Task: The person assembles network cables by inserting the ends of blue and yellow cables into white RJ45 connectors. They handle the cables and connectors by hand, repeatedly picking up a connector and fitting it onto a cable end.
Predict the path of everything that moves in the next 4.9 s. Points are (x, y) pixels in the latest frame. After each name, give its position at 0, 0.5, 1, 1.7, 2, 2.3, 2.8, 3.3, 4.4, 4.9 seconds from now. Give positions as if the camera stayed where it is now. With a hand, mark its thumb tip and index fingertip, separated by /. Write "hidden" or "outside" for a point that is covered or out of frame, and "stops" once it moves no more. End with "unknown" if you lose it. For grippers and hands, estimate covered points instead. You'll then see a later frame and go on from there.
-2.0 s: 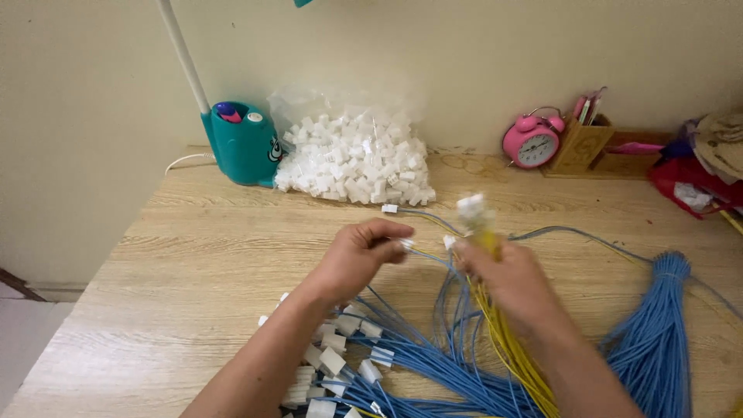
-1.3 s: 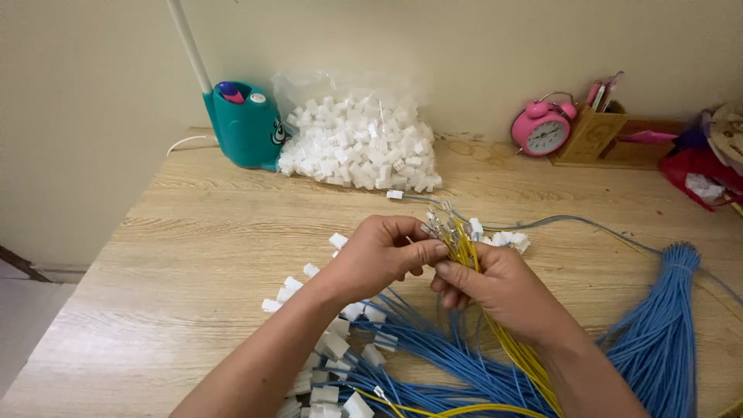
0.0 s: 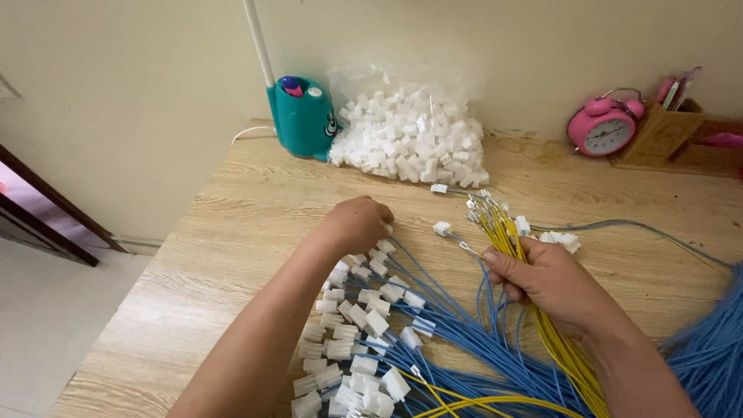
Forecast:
bundle of yellow wires: (509, 246) (519, 237) (521, 239) (515, 245) (506, 254) (505, 250) (519, 246) (522, 246) (507, 247) (574, 226)
blue wire with white connector: (392, 237) (450, 218) (465, 236) (469, 243) (471, 250) (473, 250) (471, 249) (474, 251) (477, 258) (467, 228)
left hand: (386, 235)/(390, 223) (443, 221)/(444, 195) (459, 240)/(460, 223) (454, 240)/(464, 224) (457, 245)/(463, 236) (456, 246)/(461, 238) (456, 244)/(466, 233) (460, 244)/(472, 236) (465, 253)/(479, 240) (396, 243)/(399, 225)
right hand: (486, 251)/(493, 267) (495, 239)/(502, 258) (492, 234)/(497, 248) (488, 250)/(493, 256) (491, 265)/(510, 266) (492, 265)/(511, 266) (494, 252)/(489, 243) (494, 251)/(496, 260) (486, 254)/(478, 249) (551, 223)/(554, 251)

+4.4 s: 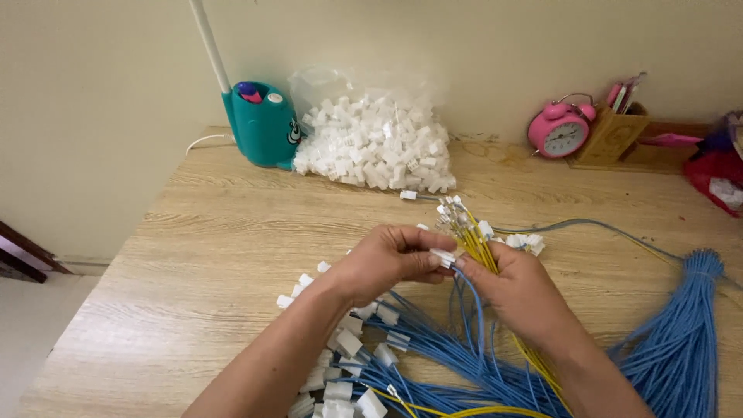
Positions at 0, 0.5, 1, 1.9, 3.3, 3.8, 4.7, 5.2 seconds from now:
bundle of yellow wires: (481, 253) (543, 229) (451, 265) (478, 246) (491, 244) stops
blue wire with white connector: (452, 265) (440, 235) hidden hidden hidden hidden hidden hidden
blue wire with white connector: hidden hidden (376, 257) (389, 270) (416, 235) (424, 235) (433, 241) (439, 243)
left hand: (439, 262)/(453, 248) (369, 254)/(371, 234) (380, 241)/(366, 248) (429, 234)/(436, 238) (408, 221)/(419, 205) (412, 232)/(418, 207) (420, 237)/(434, 215) (425, 237)/(437, 217)
right hand: (461, 261)/(453, 256) (522, 227)/(526, 254) (435, 273)/(451, 288) (462, 251)/(466, 272) (462, 245)/(474, 262) (459, 244)/(463, 253) (462, 253)/(467, 253) (464, 248)/(473, 258)

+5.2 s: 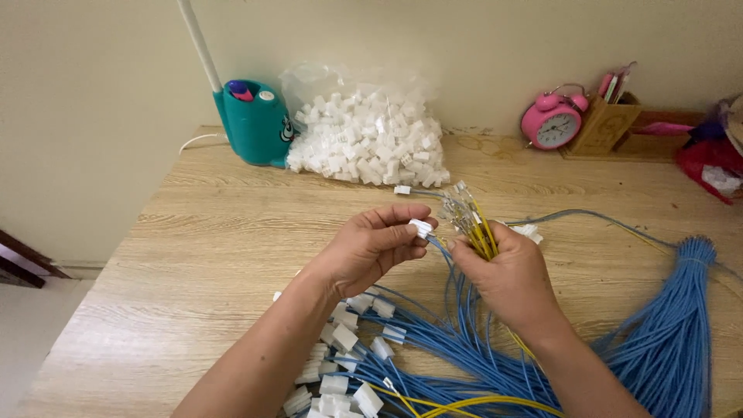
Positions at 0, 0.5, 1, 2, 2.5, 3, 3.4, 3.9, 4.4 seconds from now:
bundle of yellow wires: (482, 242) (477, 238) (475, 240) (457, 243) (456, 244) (466, 247) (487, 235) stops
blue wire with white connector: (430, 237) (438, 242) (436, 242) (421, 222) (421, 222) (421, 222) (421, 222) hidden hidden
blue wire with white connector: hidden hidden hidden (369, 263) (400, 238) (402, 237) (410, 241) (420, 237) (422, 238)
left hand: (417, 232)/(428, 211) (422, 238)/(433, 221) (426, 239)/(437, 219) (356, 254)/(357, 259) (429, 239)/(432, 252) (424, 238)/(420, 250) (405, 244)/(429, 233) (407, 234)/(422, 222) (407, 237)/(424, 224)
right hand: (456, 242)/(465, 252) (448, 237)/(453, 250) (452, 236)/(455, 249) (445, 247)/(437, 256) (442, 255)/(445, 267) (445, 260)/(449, 259) (463, 240)/(470, 252) (464, 238)/(479, 257) (463, 242)/(480, 263)

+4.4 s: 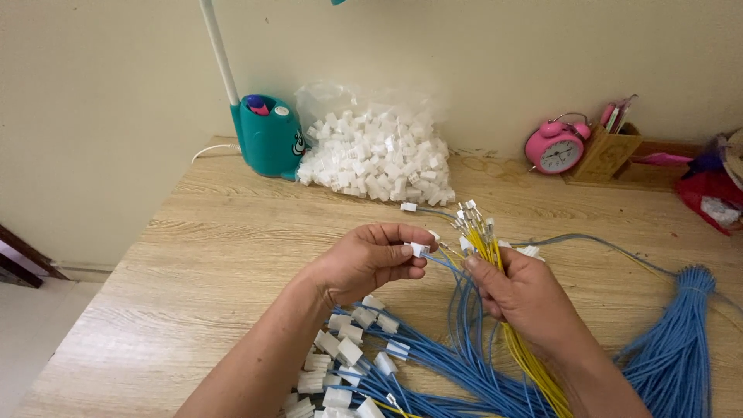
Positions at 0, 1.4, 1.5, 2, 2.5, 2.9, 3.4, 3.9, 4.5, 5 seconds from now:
bundle of yellow wires: (488, 253) (484, 270) (477, 274) (475, 271) (520, 275) (457, 263) (452, 269) (455, 268) (472, 258) (465, 263)
blue wire with white connector: (428, 255) (435, 261) (440, 267) (444, 274) (429, 254) hidden hidden hidden hidden hidden
blue wire with white connector: hidden hidden hidden hidden hidden hidden hidden hidden (406, 255) (427, 264)
left hand: (414, 253)/(430, 241) (423, 260)/(432, 240) (428, 270)/(436, 249) (436, 275)/(442, 261) (420, 252)/(424, 243) (428, 260)/(435, 249) (425, 265)/(426, 266) (356, 296)/(364, 261) (398, 252)/(407, 246) (413, 262)/(424, 251)
right hand: (468, 260)/(484, 282) (465, 278)/(485, 290) (455, 279)/(479, 293) (455, 280)/(475, 291) (485, 289)/(484, 288) (439, 272)/(444, 287) (436, 277)/(444, 294) (440, 282)/(451, 294) (454, 264)/(459, 281) (449, 272)/(454, 285)

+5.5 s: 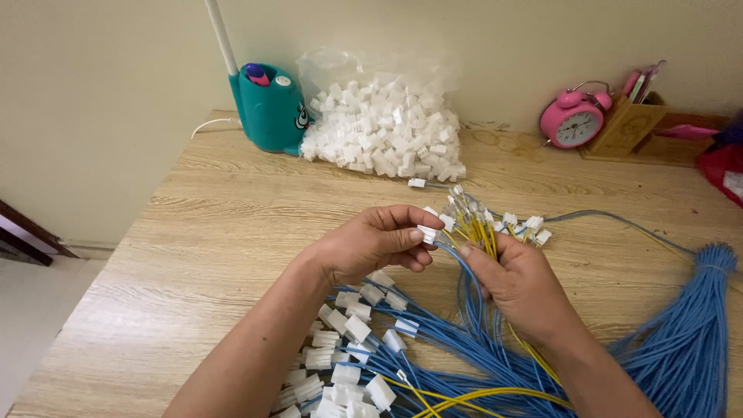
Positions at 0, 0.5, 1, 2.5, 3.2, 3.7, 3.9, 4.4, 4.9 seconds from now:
bundle of yellow wires: (481, 238) (486, 241) (486, 241) (481, 242) (449, 260) (468, 241) (455, 249) (459, 241) (463, 240)
blue wire with white connector: (437, 242) (440, 248) (439, 249) (447, 254) (415, 217) hidden hidden hidden hidden
blue wire with white connector: hidden hidden hidden hidden (388, 282) (397, 286) (409, 275) (439, 252) (432, 257)
left hand: (422, 235)/(437, 225) (426, 242)/(441, 233) (427, 244)/(440, 236) (436, 249)/(449, 237) (408, 235)/(424, 208) (387, 280)/(398, 278) (398, 265)/(404, 262) (427, 235)/(433, 232) (430, 234)/(429, 230)
right hand: (468, 248)/(473, 267) (464, 247)/(470, 262) (461, 256)/(470, 265) (462, 257)/(470, 273) (436, 281)/(422, 270) (452, 255)/(451, 251) (443, 266)/(448, 275) (452, 251)/(451, 270) (454, 250)/(450, 271)

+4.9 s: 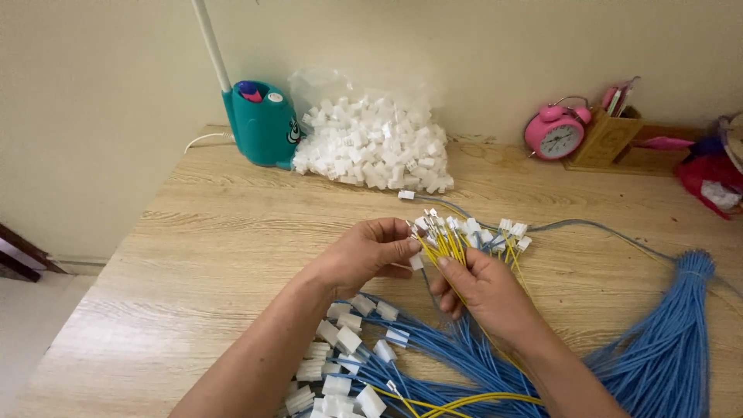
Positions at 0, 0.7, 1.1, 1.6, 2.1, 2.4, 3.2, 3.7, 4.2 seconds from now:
bundle of yellow wires: (450, 251) (464, 251) (468, 248) (478, 244) (488, 254) (482, 251) (470, 256) (477, 248) (467, 257)
left hand: (418, 246)/(418, 242) (418, 234)/(417, 229) (423, 236)/(421, 235) (423, 235)/(428, 235) (413, 231)/(418, 244) (414, 233)/(421, 249) (410, 232)/(418, 248) (414, 229)/(425, 241) (417, 234)/(424, 245)
right hand: (442, 261)/(439, 282) (450, 259)/(453, 266) (443, 251)/(453, 253) (450, 250)/(453, 247) (457, 268)/(462, 266) (455, 266)/(460, 263) (447, 272)/(453, 274) (455, 256)/(462, 271) (445, 265)/(456, 276)

